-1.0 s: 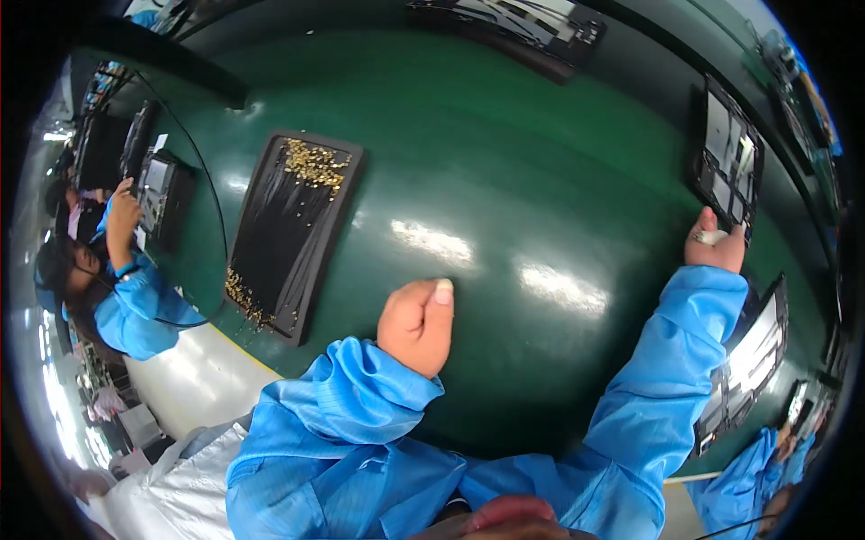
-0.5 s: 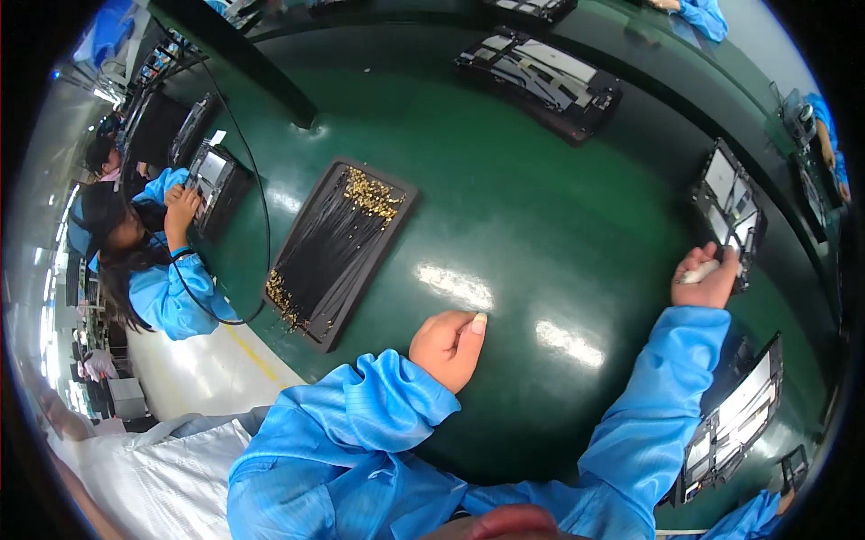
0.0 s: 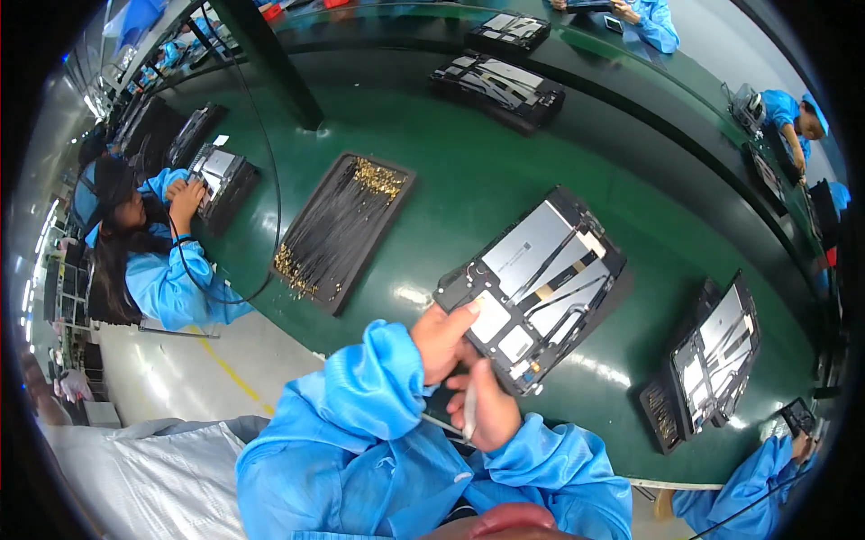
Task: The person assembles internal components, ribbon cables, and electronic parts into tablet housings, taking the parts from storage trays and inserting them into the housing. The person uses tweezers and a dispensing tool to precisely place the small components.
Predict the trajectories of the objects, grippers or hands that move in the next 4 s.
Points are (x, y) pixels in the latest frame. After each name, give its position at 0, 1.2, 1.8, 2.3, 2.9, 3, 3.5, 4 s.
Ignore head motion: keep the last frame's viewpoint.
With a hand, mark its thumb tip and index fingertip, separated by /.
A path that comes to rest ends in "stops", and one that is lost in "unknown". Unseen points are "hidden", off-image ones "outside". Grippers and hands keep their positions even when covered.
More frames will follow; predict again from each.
open black tablet housing with silver internals: (532, 288) (517, 324) stops
white pointed hand tool: (470, 408) (462, 411) (499, 405) (520, 412) (503, 364) (502, 364) (505, 356) (508, 349)
thin black cable with gold connectors: hidden hidden (455, 347) (491, 349) (485, 347) (484, 347) (460, 342) hidden
left hand: (475, 300)/(493, 290) (382, 225)/(377, 221) (411, 346)/(414, 337) (461, 369)/(467, 362) unknown
right hand: (483, 360)/(454, 363) (437, 377)/(428, 382) (492, 351)/(477, 354) (522, 367)/(505, 367) (528, 355)/(529, 332) (523, 354)/(525, 333) (463, 360)/(470, 353) (538, 322)/(532, 305)

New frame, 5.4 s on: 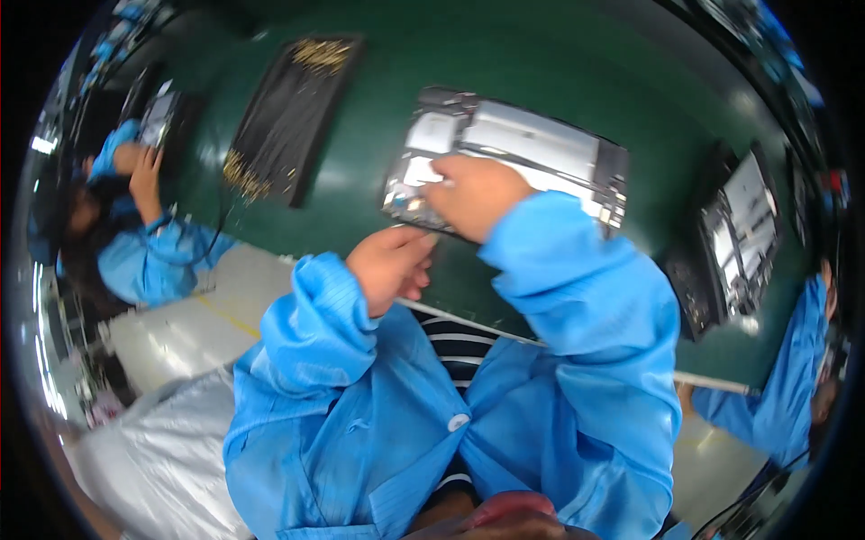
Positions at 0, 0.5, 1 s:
left hand: (431, 239)/(434, 247) (389, 231)/(408, 233) (424, 229)/(442, 237)
right hand: (426, 196)/(435, 171) (679, 260)/(675, 253) (695, 288)/(693, 296)

